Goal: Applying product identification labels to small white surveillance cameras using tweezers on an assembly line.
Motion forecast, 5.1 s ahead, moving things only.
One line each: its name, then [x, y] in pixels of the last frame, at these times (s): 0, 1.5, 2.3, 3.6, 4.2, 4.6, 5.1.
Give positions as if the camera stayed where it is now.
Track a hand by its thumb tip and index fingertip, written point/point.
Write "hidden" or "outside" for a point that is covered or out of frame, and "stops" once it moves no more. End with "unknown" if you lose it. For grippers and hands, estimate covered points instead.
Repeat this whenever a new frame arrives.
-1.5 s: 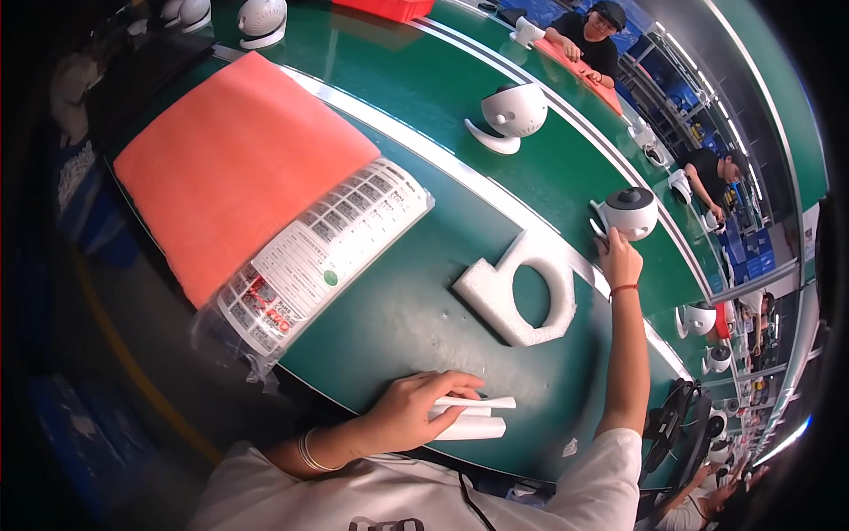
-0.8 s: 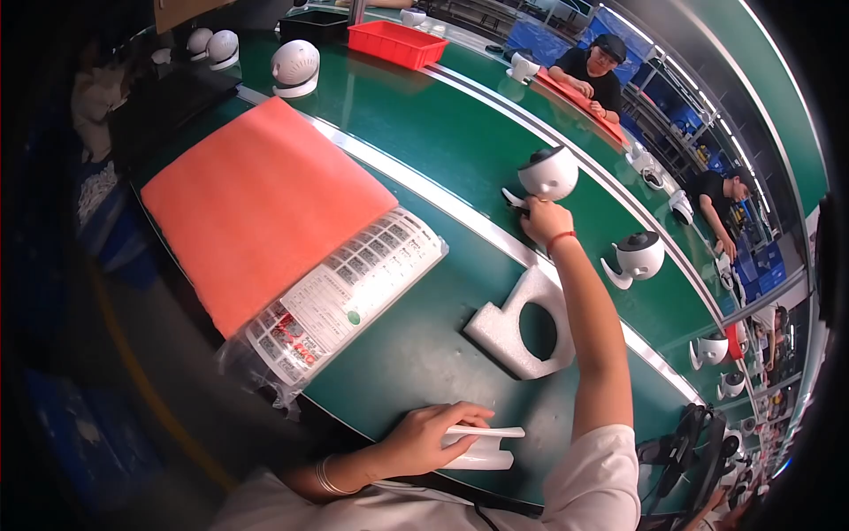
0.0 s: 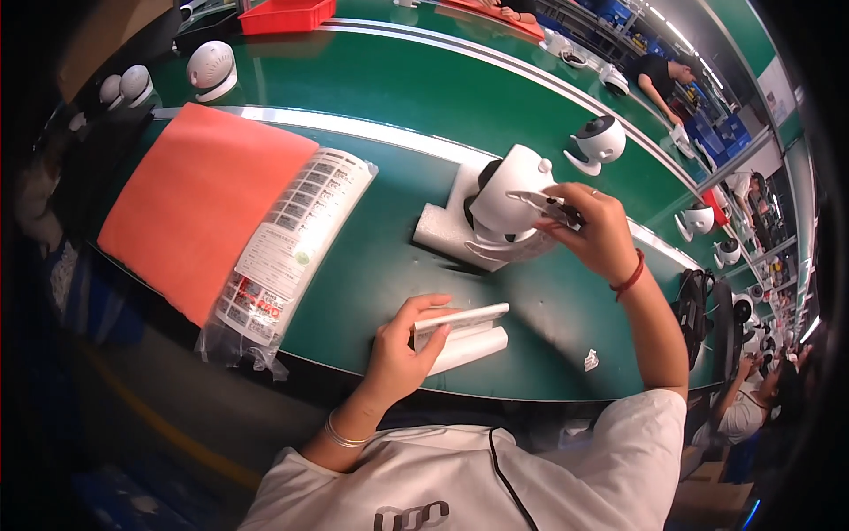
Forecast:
white label backing sheet: [462, 336] [463, 346] [470, 340] [475, 344] stops
black tweezers: [562, 212] [553, 340] [551, 353] [522, 299] [527, 299] [634, 262] [557, 148]
small white surveillance camera: [511, 202] [515, 204] [515, 204] [515, 204] [515, 204] [515, 204] [552, 118]
left hand: [445, 327]/[442, 300] [444, 335]/[438, 300] [450, 340]/[431, 281] [451, 338]/[441, 291] [455, 339]/[447, 295] [460, 340]/[459, 300] [465, 344]/[465, 309]
right hand: [541, 223]/[550, 197] [522, 348]/[524, 319] [513, 353]/[518, 339] [520, 300]/[513, 279] [517, 288]/[517, 276] [611, 237]/[605, 220] [554, 153]/[563, 145]

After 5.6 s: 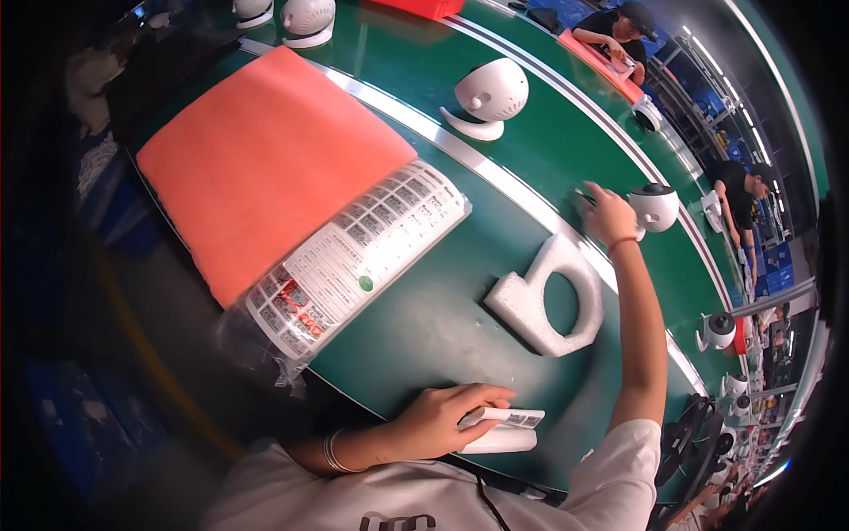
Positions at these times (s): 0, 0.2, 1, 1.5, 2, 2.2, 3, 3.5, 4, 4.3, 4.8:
white label backing sheet: [501, 430] [502, 426] [497, 424] [484, 425] [486, 425] [495, 411] [496, 416] [498, 423] stops
black tweezers: [586, 199] [593, 215] [623, 331] [533, 438] [588, 415] [576, 435] [560, 455] [561, 411] [560, 391] [579, 385] [559, 415]
small white surveillance camera: [488, 94] [488, 94] [601, 309] [597, 300] stops
left hand: [492, 420]/[507, 391] [490, 416]/[504, 388] [484, 409]/[495, 381] [485, 404]/[483, 394] [478, 401]/[484, 393] [481, 397]/[488, 384] [485, 406]/[495, 382] stops
right hand: [583, 203]/[583, 184] [497, 167]/[488, 143] [609, 344]/[621, 321] [510, 415]/[516, 410] [561, 405]/[568, 399] [549, 430]/[564, 410] [534, 442]/[541, 438] [556, 401]/[562, 382] [559, 380]/[559, 367] [555, 372]/[566, 363] [549, 401]/[556, 389]

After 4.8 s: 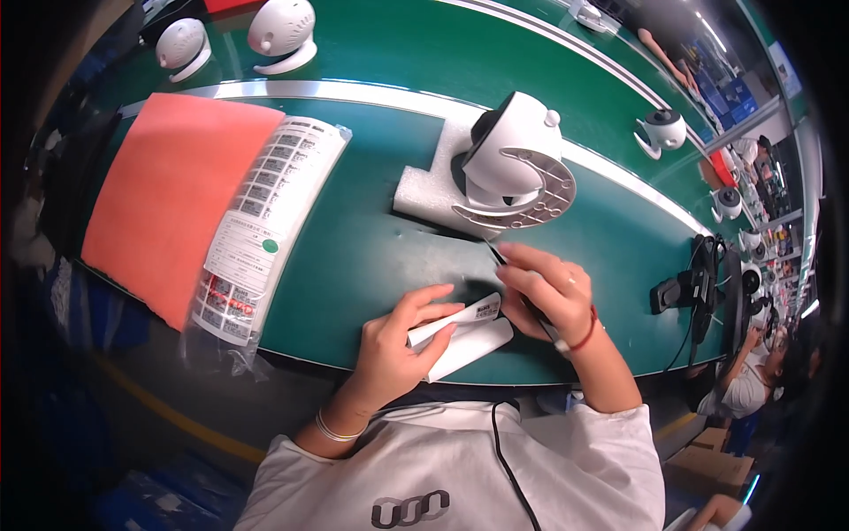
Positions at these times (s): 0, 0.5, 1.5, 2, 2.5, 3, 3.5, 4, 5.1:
white label backing sheet: [466, 336] [464, 334] [460, 337] [469, 334] [455, 327] [452, 346] [450, 342] [452, 329] [457, 335]
black tweezers: [529, 300] [562, 160] [370, 83] [453, 63] [580, 177] [508, 328] [514, 307] [576, 327] [586, 335]
small white surveillance camera: [516, 161] [507, 157] [693, 157] stops
small white surveillance camera: [283, 31] [283, 31] [283, 31] [405, 40] [518, 150] [508, 171] stops
left hand: [451, 326]/[443, 289] [452, 324]/[447, 287] [458, 325]/[455, 301] [464, 322]/[462, 298] [445, 313]/[437, 296] [444, 323]/[435, 315] [440, 320]/[431, 308] [433, 311]/[425, 299] [441, 321]/[436, 306]
right hand: [515, 289]/[509, 271] [538, 171]/[557, 157] [380, 88]/[362, 65] [443, 69]/[461, 64] [556, 191]/[568, 175] [482, 331]/[485, 309] [508, 307]/[507, 308] [556, 319]/[561, 306] [552, 340]/[562, 307]

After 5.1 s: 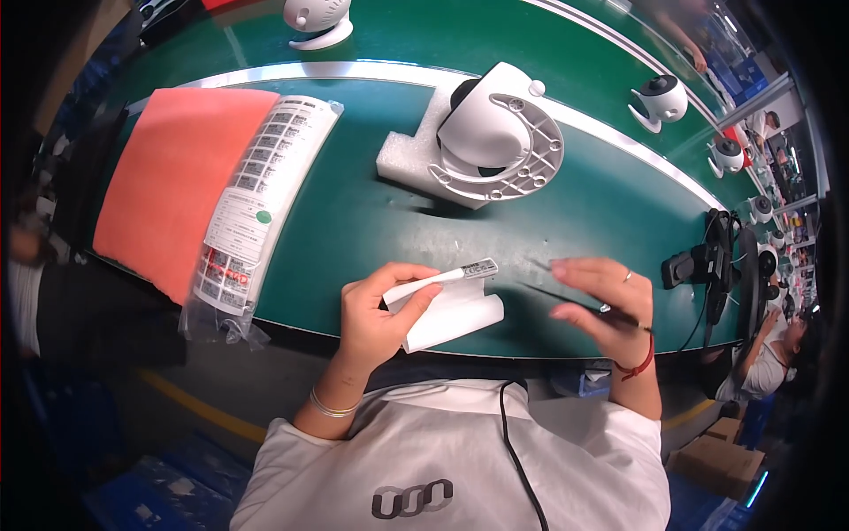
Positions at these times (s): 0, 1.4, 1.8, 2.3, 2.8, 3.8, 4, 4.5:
black tweezers: [588, 304] [514, 250] [541, 231] [530, 242] [560, 142] [515, 82] [521, 75] [543, 50]
small white surveillance camera: [497, 133] [497, 133] [497, 133] [497, 133] [491, 128] [578, 9] stops
small white surveillance camera: [317, 15] [317, 15] [317, 15] [317, 15] [317, 15] [317, 15] [493, 10] outside
left hand: [435, 288]/[429, 272] [443, 299]/[444, 285] [442, 298]/[444, 285] [442, 296]/[443, 282] [446, 295]/[450, 282] unknown
right hand: [552, 309]/[560, 272] [490, 235]/[494, 219] [507, 226]/[509, 207] [510, 231]/[513, 220] [540, 166]/[542, 151] [537, 78]/[536, 74] [491, 77]/[477, 55] [534, 57]/[547, 49]

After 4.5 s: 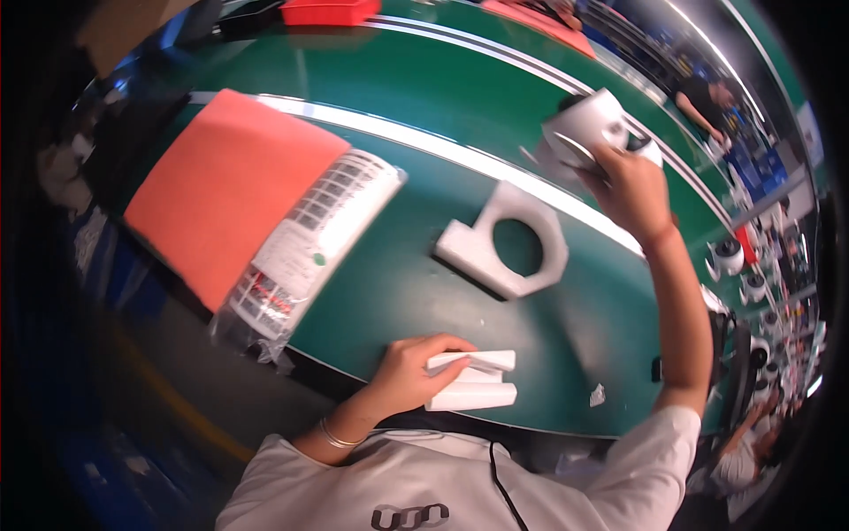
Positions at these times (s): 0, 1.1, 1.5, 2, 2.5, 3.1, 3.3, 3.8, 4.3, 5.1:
white label backing sheet: [472, 380] [480, 387] [464, 380] [462, 388] [457, 395] [459, 398] [460, 397] [466, 392] [473, 393] [479, 385]
black tweezers: [593, 167] [545, 372] [532, 385] [519, 391] [513, 397] [521, 376] [531, 364] [526, 374] [532, 371] [604, 358]
small white surveillance camera: [584, 134] [547, 239] stops
left hand: [465, 361]/[468, 348] [478, 367]/[463, 364] [457, 354]/[441, 355] [462, 377]/[453, 345] [457, 368]/[451, 359] [461, 369]/[459, 360] [457, 364]/[455, 354] [459, 361]/[456, 346] [473, 367]/[470, 359] [474, 364]/[477, 350]
right hand: [584, 172]/[597, 167] [508, 372]/[518, 360] [489, 378]/[501, 352] [492, 374]/[500, 362] [492, 375]/[499, 375] [500, 380]/[492, 377] [516, 361]/[506, 362] [501, 372]/[502, 358] [501, 372]/[501, 365] [594, 353]/[589, 346]

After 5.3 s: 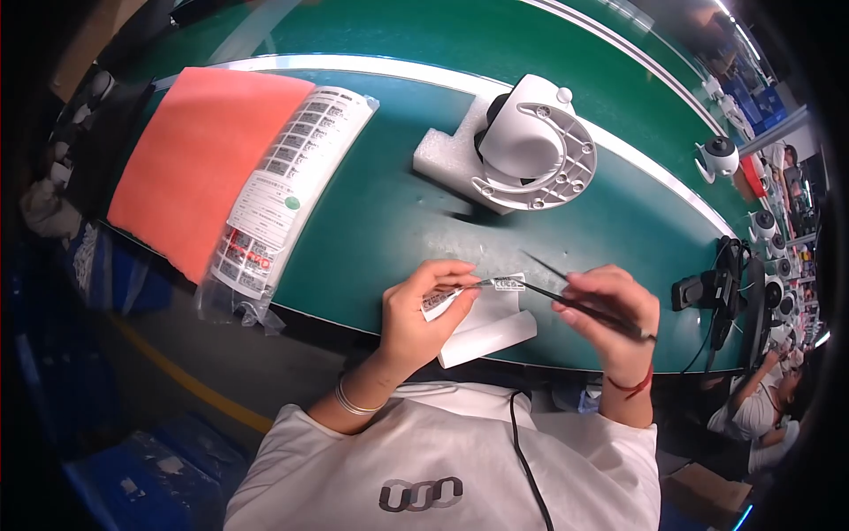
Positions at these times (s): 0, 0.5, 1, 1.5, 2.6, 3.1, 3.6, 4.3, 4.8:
black tweezers: [588, 304] [567, 309] [574, 287] [563, 260] [574, 248] [564, 257] [564, 249] [546, 244] [626, 281]
left hand: [473, 293]/[466, 269] [472, 296]/[462, 270] [471, 300]/[466, 267] [471, 302]/[465, 278] [469, 300]/[466, 278] [468, 300]/[466, 280] [467, 300]/[464, 279] [467, 303]/[464, 282] [479, 302]/[480, 281]
right hand: [558, 321]/[568, 283] [534, 311]/[533, 299] [561, 279]/[559, 270] [546, 245]/[545, 236] [558, 253]/[556, 240] [555, 242]/[548, 236] [548, 238]/[542, 234] [543, 240]/[540, 225] [603, 257]/[601, 235]

